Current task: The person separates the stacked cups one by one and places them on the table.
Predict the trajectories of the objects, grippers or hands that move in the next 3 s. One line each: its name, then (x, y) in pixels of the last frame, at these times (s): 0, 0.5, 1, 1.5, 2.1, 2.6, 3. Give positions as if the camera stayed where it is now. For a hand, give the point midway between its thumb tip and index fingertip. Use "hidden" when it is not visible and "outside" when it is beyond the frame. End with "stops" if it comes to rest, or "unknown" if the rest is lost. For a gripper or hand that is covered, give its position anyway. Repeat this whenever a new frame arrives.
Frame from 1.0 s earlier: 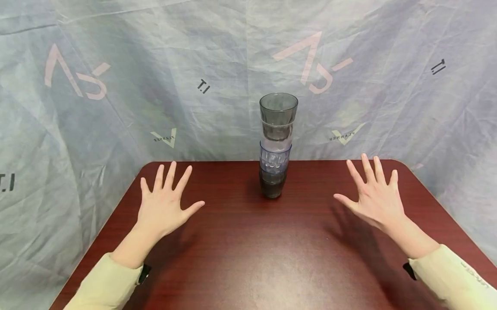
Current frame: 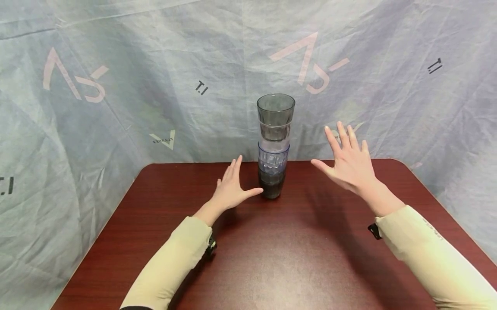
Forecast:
smoky gray cup: (276, 117) (276, 117) (276, 117) (275, 117) (275, 117) (278, 113) (287, 98)
left hand: (252, 171) (264, 175) (268, 176) (269, 176) unknown
right hand: (320, 144) (310, 120) (302, 105) (286, 104) (283, 109) (284, 105) (297, 92)

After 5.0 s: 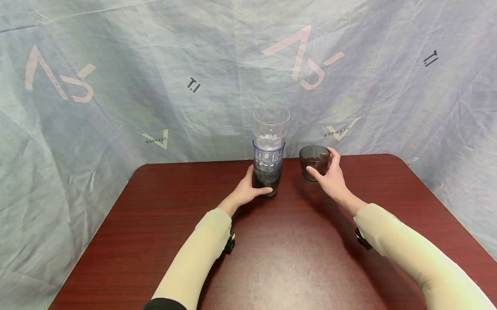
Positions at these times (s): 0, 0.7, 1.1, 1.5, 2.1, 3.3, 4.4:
smoky gray cup: (314, 163) (309, 168) stops
clear rounded cup: (270, 129) (270, 129) (270, 129) (270, 129) (270, 129) (270, 128) (296, 115)
right hand: (320, 158) (315, 159) (314, 163) (318, 155) (296, 123) (276, 121) (302, 107)

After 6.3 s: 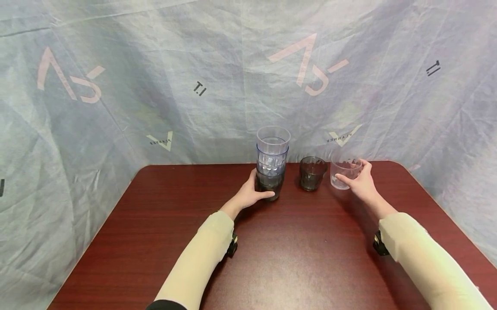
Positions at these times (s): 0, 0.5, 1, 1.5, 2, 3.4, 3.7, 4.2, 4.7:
right hand: (349, 167) (345, 170) (347, 170) (342, 141) (296, 140) (279, 144) (279, 143) stops

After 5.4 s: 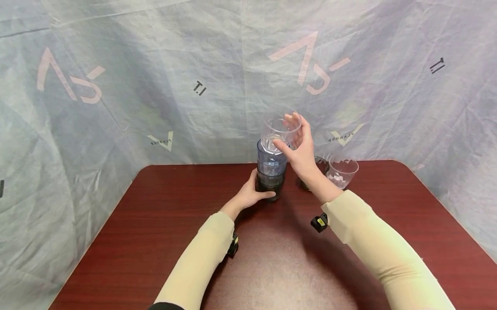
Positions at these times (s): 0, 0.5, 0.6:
clear faceted cup: (280, 132) (299, 124) (306, 125)
right hand: (285, 126) (304, 119) (311, 123)

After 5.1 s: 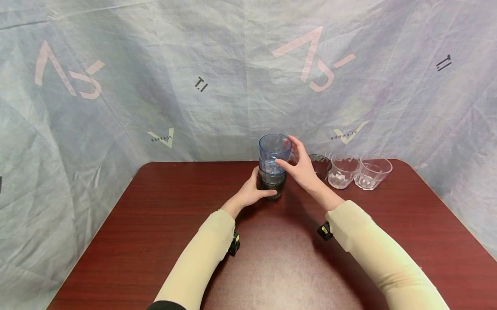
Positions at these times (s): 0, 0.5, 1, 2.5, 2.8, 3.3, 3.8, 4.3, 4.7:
blue translucent cup: (275, 154) (275, 153) (274, 154) (286, 139) (301, 136) (323, 160) (325, 187) (325, 194) (324, 192)
right hand: (285, 149) (281, 149) (281, 149) (292, 136) (308, 134) (330, 158) (331, 185) (330, 191) (330, 192)

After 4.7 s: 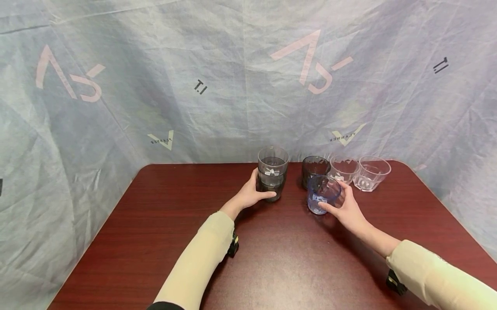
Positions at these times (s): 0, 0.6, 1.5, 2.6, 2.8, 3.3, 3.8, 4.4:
clear glass cup: (273, 164) (273, 164) (273, 164) (273, 164) (273, 164) (272, 165) (275, 161) (298, 146)
right hand: (329, 193) (333, 159) (282, 159) (278, 160) (277, 160) (276, 161) (280, 157) (303, 142)

